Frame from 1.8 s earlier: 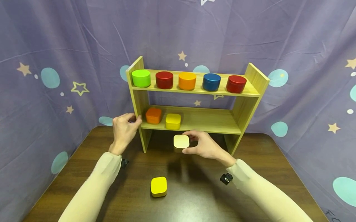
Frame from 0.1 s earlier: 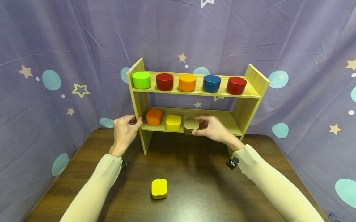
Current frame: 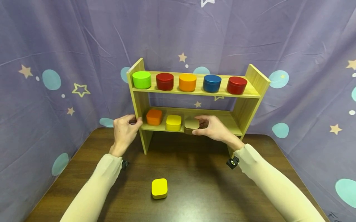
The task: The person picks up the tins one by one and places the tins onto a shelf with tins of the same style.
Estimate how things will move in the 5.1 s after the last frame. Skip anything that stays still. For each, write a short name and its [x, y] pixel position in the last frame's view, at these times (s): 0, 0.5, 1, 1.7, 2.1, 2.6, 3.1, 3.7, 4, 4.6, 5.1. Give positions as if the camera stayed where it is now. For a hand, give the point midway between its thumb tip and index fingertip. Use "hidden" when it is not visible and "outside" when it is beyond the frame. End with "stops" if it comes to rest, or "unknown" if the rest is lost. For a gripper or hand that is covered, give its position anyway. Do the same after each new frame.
right hand: [189, 125] [189, 124] [189, 124] [190, 124] [193, 125] [199, 128] [197, 137] [188, 149] [182, 158] [173, 170] [168, 176]

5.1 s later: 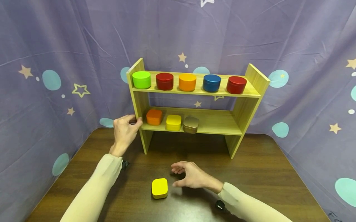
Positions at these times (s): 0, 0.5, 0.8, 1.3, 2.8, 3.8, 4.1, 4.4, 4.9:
yellow square tin: [160, 188] [160, 188] [160, 188] [159, 189] [159, 189] [166, 181] [170, 176] [174, 172] [181, 164]
right hand: [168, 176] [163, 180] [162, 181] [158, 187] [156, 189] [163, 181] [167, 176] [171, 172] [178, 164]

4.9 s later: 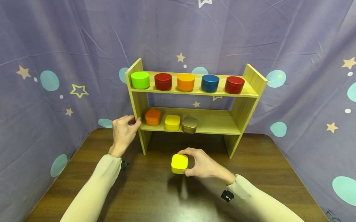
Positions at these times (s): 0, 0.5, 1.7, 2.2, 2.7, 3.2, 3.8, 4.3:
yellow square tin: [180, 164] [187, 153] [209, 133] [211, 129] stops
right hand: [177, 164] [184, 152] [206, 132] [208, 128] [208, 126] [208, 125] [209, 124] [215, 123]

